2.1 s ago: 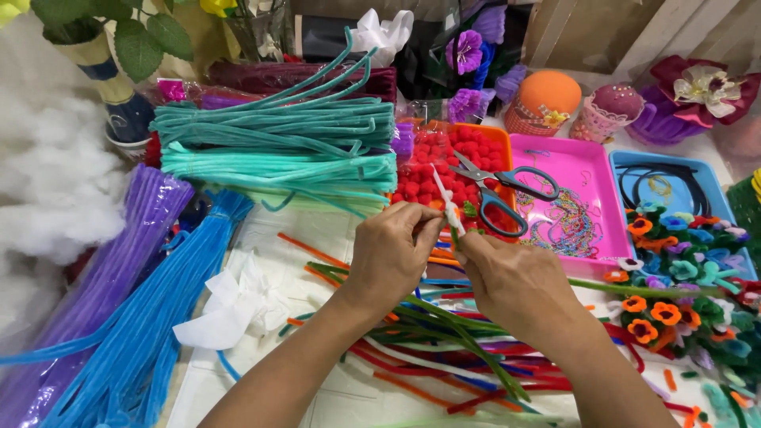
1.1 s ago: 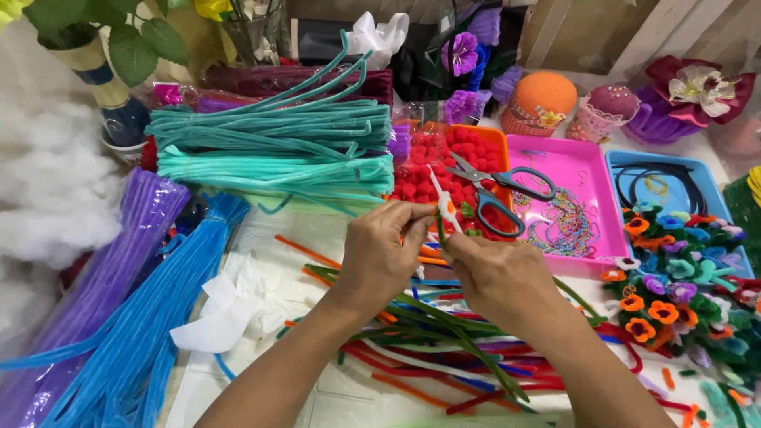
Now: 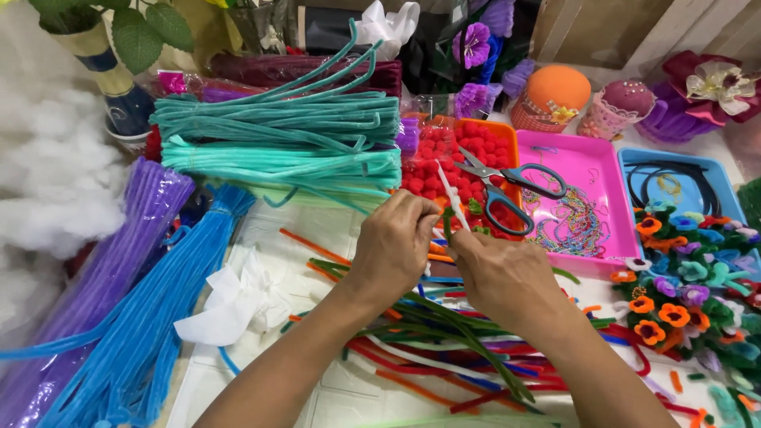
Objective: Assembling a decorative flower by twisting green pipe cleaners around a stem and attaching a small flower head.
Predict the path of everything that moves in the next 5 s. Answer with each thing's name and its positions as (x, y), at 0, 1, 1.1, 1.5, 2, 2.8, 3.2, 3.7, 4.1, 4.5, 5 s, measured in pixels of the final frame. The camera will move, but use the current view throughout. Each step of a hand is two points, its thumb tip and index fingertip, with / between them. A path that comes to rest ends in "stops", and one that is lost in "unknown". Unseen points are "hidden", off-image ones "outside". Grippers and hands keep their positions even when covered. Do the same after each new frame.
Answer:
white and orange pipe-cleaner flower with green stem: (453, 203) (468, 233) (468, 233) (458, 226) (448, 224) (443, 223) (450, 215) (446, 216) (449, 220) (459, 237) (438, 206)
left hand: (436, 214)/(437, 214) (459, 238)/(471, 227) (455, 238)/(466, 233) (458, 241)/(458, 232) (467, 251)/(460, 236) (462, 248)/(456, 236) (458, 228)/(461, 227) (466, 229)/(463, 229) (459, 234)/(456, 231) (465, 253)/(461, 251) (448, 221)/(446, 220)
right hand: (460, 256)/(467, 258) (473, 258)/(472, 267) (474, 258)/(474, 270) (474, 264)/(465, 285) (470, 251)/(448, 276) (462, 249)/(449, 275) (464, 245)/(456, 269) (455, 249)/(456, 275) (449, 253)/(448, 276) (460, 271)/(456, 278) (528, 230)/(525, 221)

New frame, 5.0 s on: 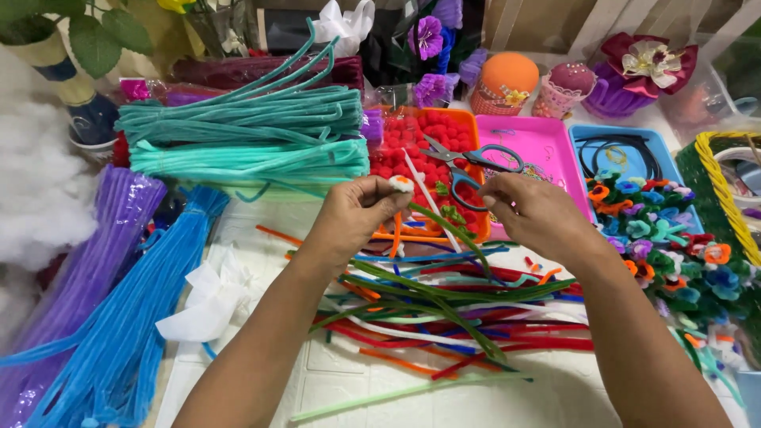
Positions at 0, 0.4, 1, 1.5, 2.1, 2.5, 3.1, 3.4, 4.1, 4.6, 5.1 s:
white and orange pipe-cleaner flower with green stem: (402, 185) (403, 192) (424, 179) (420, 178) (422, 178) (421, 177) (420, 170) (437, 171) (428, 170) (405, 161) (434, 177)
small green pipe-cleaner leaf piece: (452, 215) (450, 209) (446, 196) (423, 205) (422, 191) (419, 195) (419, 189) (426, 184) (417, 182) (397, 172) (419, 186)
left hand: (412, 198)/(411, 198) (414, 208)/(412, 206) (429, 199)/(428, 184) (424, 197)/(428, 190) (421, 195)/(424, 191) (424, 195)/(422, 189) (424, 191)/(419, 177) (430, 201)/(428, 176) (410, 187)/(415, 167) (391, 182)/(394, 178) (429, 214)/(422, 221)
right hand: (487, 201)/(485, 195) (452, 216)/(448, 208) (459, 193)/(456, 180) (438, 198)/(431, 197) (435, 195)/(432, 199) (434, 189)/(433, 196) (435, 190)/(429, 194) (438, 185)/(433, 192) (436, 193)/(430, 201) (427, 196)/(426, 196) (446, 210)/(442, 219)

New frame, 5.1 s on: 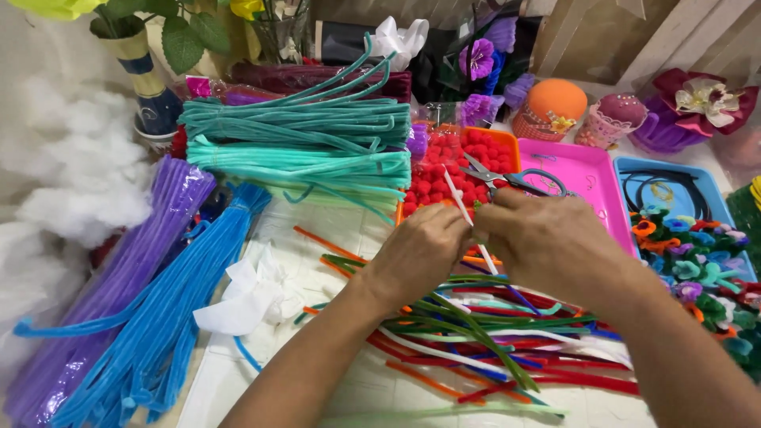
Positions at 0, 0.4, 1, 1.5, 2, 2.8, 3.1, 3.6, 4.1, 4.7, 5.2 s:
white and orange pipe-cleaner flower with green stem: (481, 196) (506, 211) (499, 209) (493, 207) (495, 230) (473, 196) (472, 194) (471, 192) (470, 200) (468, 193) (464, 197)
small green pipe-cleaner leaf piece: (469, 204) (488, 216) (482, 213) (478, 212) (482, 233) (462, 205) (463, 204) (466, 205) (459, 206) (462, 207) (457, 212)
left hand: (476, 232)/(466, 239) (474, 222)/(482, 217) (453, 237)/(455, 241) (466, 220)/(463, 222) (450, 239)/(457, 237) (453, 224)/(456, 211) (464, 220)/(464, 213) (470, 220)/(468, 211) (471, 215)/(466, 211) (469, 215)/(463, 210) (466, 219)/(454, 217)
right hand: (492, 230)/(486, 239) (499, 210)/(477, 212) (491, 252)/(484, 256) (478, 242)/(466, 247) (490, 274)/(478, 270) (465, 226)/(457, 224) (469, 231)/(462, 232) (481, 236)/(484, 253) (480, 243)/(469, 245) (487, 219)/(472, 211) (482, 227)/(466, 213)

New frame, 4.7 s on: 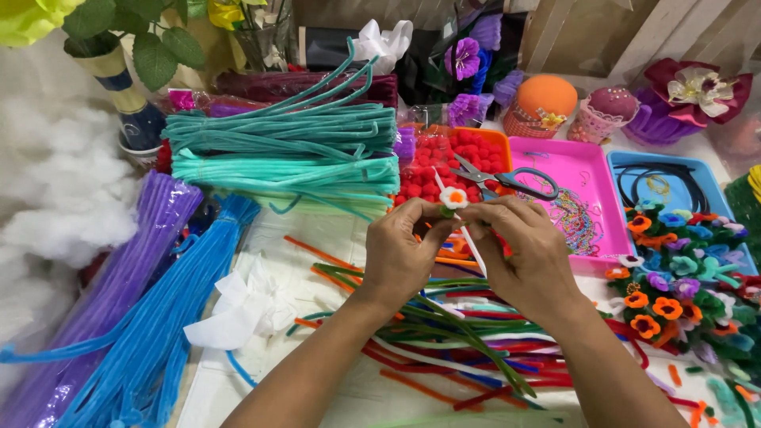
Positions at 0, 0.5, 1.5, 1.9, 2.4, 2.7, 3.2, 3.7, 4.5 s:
white and orange pipe-cleaner flower with green stem: (454, 199) (450, 203) (461, 203) (458, 201) (450, 197) (445, 210) (444, 205) (450, 205) (438, 203)
left hand: (457, 221)/(450, 215) (454, 225)/(441, 223) (469, 237)/(463, 226) (459, 229)/(461, 223) (463, 225)/(464, 223) (462, 234)/(456, 223) (467, 232)/(466, 215) (457, 226)/(456, 223) (466, 229)/(457, 222)
right hand: (474, 225)/(458, 217) (470, 232)/(452, 219) (479, 228)/(466, 216) (485, 225)/(481, 241) (471, 231)/(460, 245) (479, 234)/(465, 250) (470, 236)/(459, 246) (474, 246)/(463, 252) (462, 242)/(451, 255)

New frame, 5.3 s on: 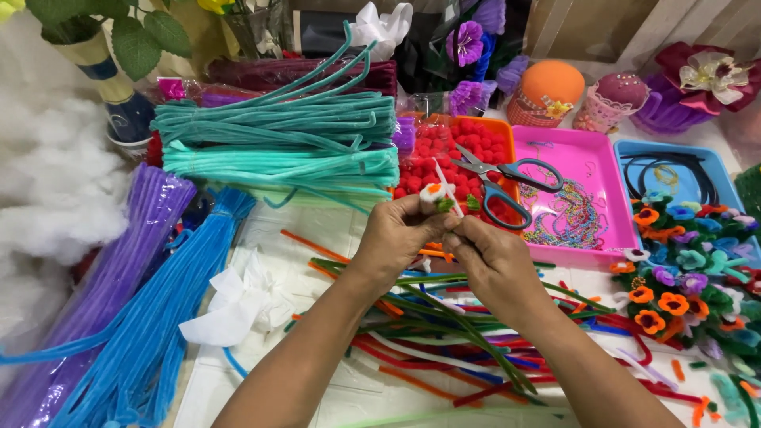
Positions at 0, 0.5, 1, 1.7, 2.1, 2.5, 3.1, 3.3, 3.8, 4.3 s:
white and orange pipe-cleaner flower with green stem: (435, 194) (437, 186) (452, 188) (440, 191) (437, 188) (432, 197) (440, 193) (456, 195) (461, 192) (467, 197)
small green pipe-cleaner leaf piece: (444, 206) (444, 202) (452, 203) (437, 207) (435, 203) (440, 213) (449, 209) (451, 211) (455, 207) (460, 212)
left hand: (456, 218)/(452, 213) (451, 213)/(448, 212) (461, 215)/(457, 211) (461, 220)/(455, 211) (454, 216)/(458, 208) (449, 233)/(440, 224) (449, 222)/(454, 212) (451, 229)/(450, 219) (460, 221)/(456, 211) (467, 225)/(466, 223)
right hand: (453, 235)/(448, 247) (468, 232)/(459, 246) (463, 235)/(451, 249) (459, 237)/(452, 253) (458, 237)/(449, 250) (441, 241)/(428, 258) (456, 235)/(450, 255) (456, 239)/(450, 257) (461, 232)/(452, 252) (461, 247)/(453, 264)

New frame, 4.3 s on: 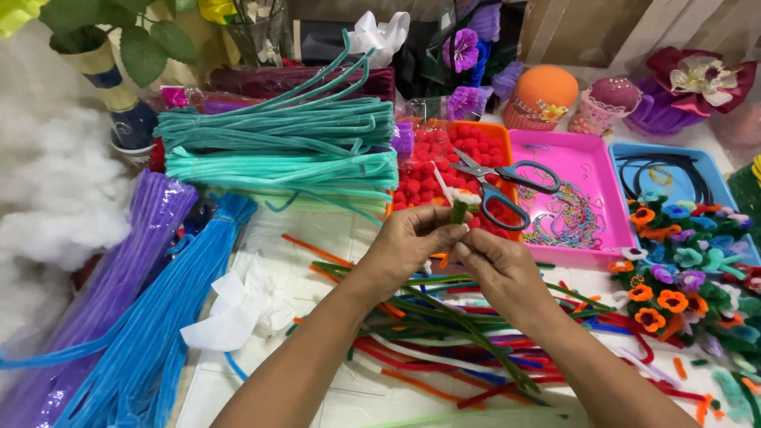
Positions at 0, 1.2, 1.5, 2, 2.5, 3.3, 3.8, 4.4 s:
white and orange pipe-cleaner flower with green stem: (466, 199) (472, 217) (479, 221) (472, 217) (440, 183) (428, 198) (428, 198) (429, 205)
small green pipe-cleaner leaf piece: (459, 213) (460, 219) (463, 226) (455, 221) (431, 198) (445, 220) stops
left hand: (466, 226)/(465, 223) (461, 235)/(462, 227) (457, 237)/(457, 229) (456, 228)/(451, 228) (453, 213)/(442, 210) (444, 210)/(444, 202) (438, 219)/(440, 202) (433, 204)/(440, 202)
right hand: (461, 248)/(453, 265) (474, 227)/(473, 202) (472, 223)/(466, 225) (475, 220)/(465, 216) (452, 222)/(435, 217) (452, 228)/(455, 247) (457, 229)/(462, 246) (458, 229)/(469, 248)

